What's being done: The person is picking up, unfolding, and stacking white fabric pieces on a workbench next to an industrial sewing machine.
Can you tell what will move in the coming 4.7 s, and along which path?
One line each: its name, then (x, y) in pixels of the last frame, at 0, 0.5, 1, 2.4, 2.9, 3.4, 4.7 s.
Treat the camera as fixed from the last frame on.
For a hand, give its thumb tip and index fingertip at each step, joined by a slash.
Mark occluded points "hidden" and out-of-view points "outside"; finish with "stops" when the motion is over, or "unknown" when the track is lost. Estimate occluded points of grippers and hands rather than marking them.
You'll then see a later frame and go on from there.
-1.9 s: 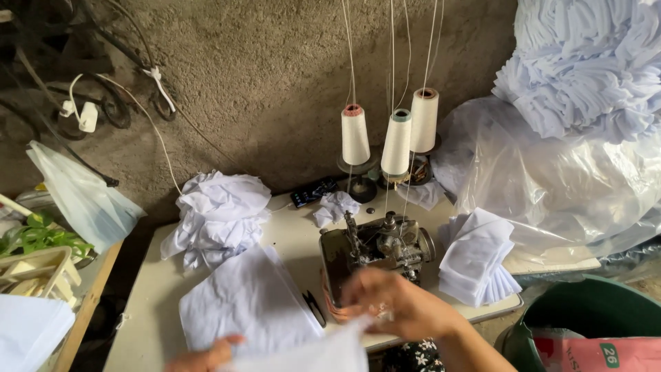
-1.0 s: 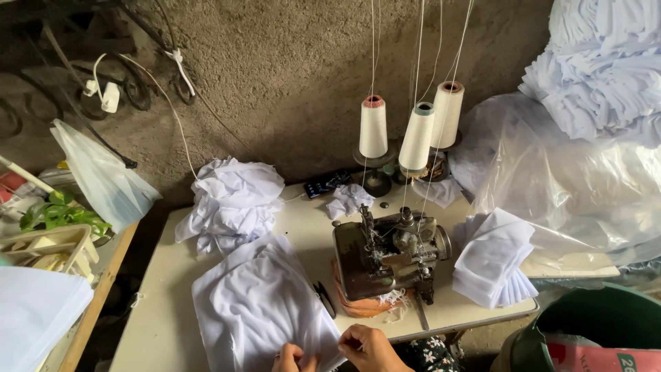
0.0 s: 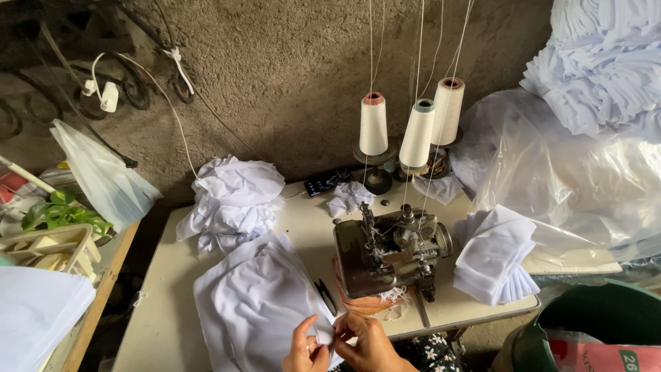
white fabric panel: (271, 313) (275, 316) (292, 322) (325, 320) (328, 316) (325, 325) (325, 325)
narrow white fabric strip: (495, 242) (495, 242) (495, 242) (495, 242) (498, 246) (465, 343) (384, 323)
left hand: (324, 349)/(316, 318) (307, 328)/(304, 319) unknown
right hand: (335, 340)/(336, 338) (346, 357)/(339, 313) (381, 347)/(356, 352) (450, 300)/(440, 290) (518, 232)/(514, 232) (427, 307)/(425, 312) (416, 369)/(397, 361)

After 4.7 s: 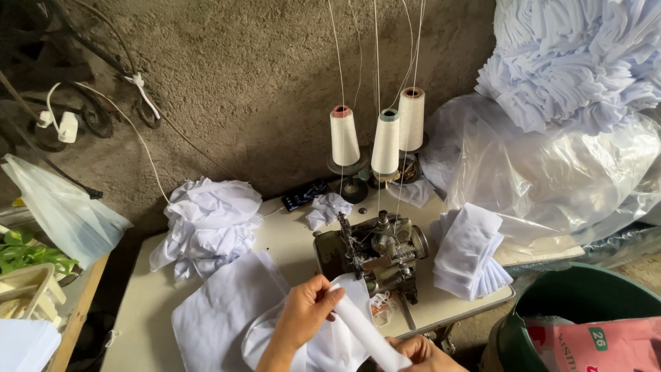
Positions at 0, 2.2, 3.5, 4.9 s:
white fabric panel: (305, 341) (300, 335) (305, 320) (298, 313)
narrow white fabric strip: (364, 329) (367, 330) (347, 280) (329, 252)
left hand: (341, 291)/(334, 301) (347, 311)/(363, 287) (361, 304)/(363, 287) (359, 285)/(360, 279)
right hand: (399, 371)/(381, 366) (378, 365)/(384, 365) (376, 303)/(365, 294) (394, 335)/(379, 305)

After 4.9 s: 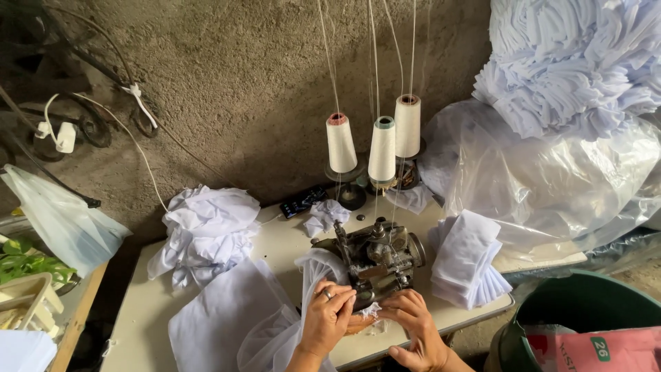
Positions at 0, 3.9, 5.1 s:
white fabric panel: (291, 325) (290, 350) (288, 346)
narrow white fabric strip: (466, 246) (466, 246) (509, 229)
left hand: (354, 296)/(355, 290) (380, 318)/(357, 290) (458, 323)/(449, 284)
right hand: (388, 348)/(374, 317) (400, 348)/(393, 337) (555, 243)/(552, 241)

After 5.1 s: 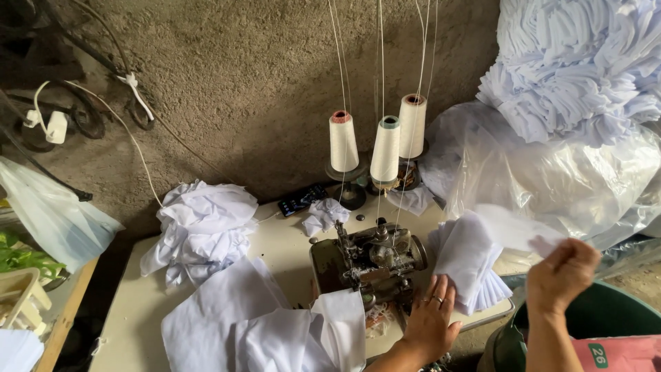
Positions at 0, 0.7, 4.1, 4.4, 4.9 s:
white fabric panel: (302, 337) (302, 337) (289, 349) (294, 341) (297, 339)
narrow white fabric strip: (516, 230) (401, 336) (364, 347) (359, 325) (352, 305)
left hand: (462, 323)/(453, 284) (388, 308)/(396, 317) (349, 326)/(364, 307) (357, 324)/(363, 306) (354, 323)/(363, 305)
right hand: (560, 245)/(558, 244) (407, 345)/(384, 288) unknown

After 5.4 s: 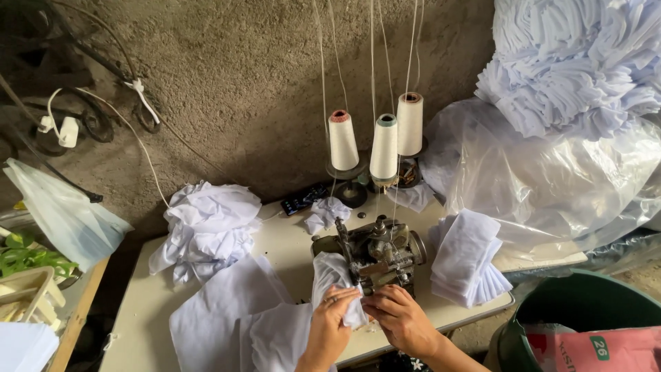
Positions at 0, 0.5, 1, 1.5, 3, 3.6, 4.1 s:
white fabric panel: (294, 329) (294, 327) (291, 324) (290, 327) (217, 211) stops
white fabric panel: (221, 308) (221, 308) (221, 308) (221, 308) (221, 308) (226, 349) (226, 352)
narrow white fabric strip: (337, 277) (330, 269) (326, 262) (324, 260) hidden hidden hidden
left hand: (349, 318)/(362, 295) (357, 317)/(360, 297) (359, 303)/(361, 295) (348, 288)/(348, 284) (201, 255)/(160, 272) outside outside
right hand: (372, 317)/(362, 308) (370, 313)/(364, 304) (377, 314)/(367, 304) (382, 345)/(376, 323) (328, 360)/(322, 341) outside/(323, 364) outside

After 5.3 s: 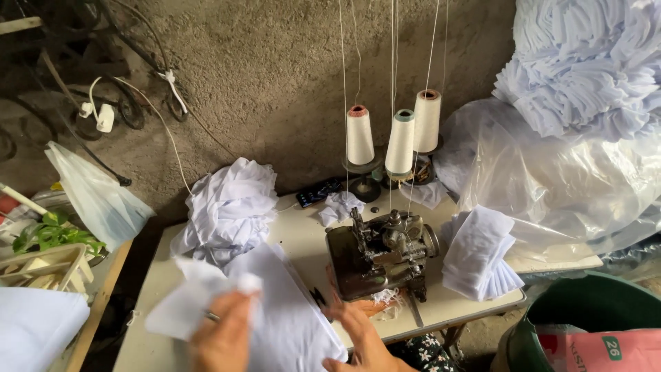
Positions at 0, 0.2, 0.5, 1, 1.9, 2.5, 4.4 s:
white fabric panel: (201, 300) (294, 357) (315, 320) (341, 308) (353, 301) (357, 298) (335, 298)
left hand: (247, 304)/(257, 297) (283, 365)/(286, 361) (299, 294)/(304, 289) (378, 305)/(368, 277) (359, 270)/(356, 252) (334, 250)/(339, 219) (294, 293)/(295, 288)
right hand: (324, 359)/(321, 311) outside/(294, 359) (345, 367)/(352, 366) (372, 345)/(362, 339) (377, 336)/(366, 329) (379, 336)/(367, 329) (384, 356)/(380, 345)

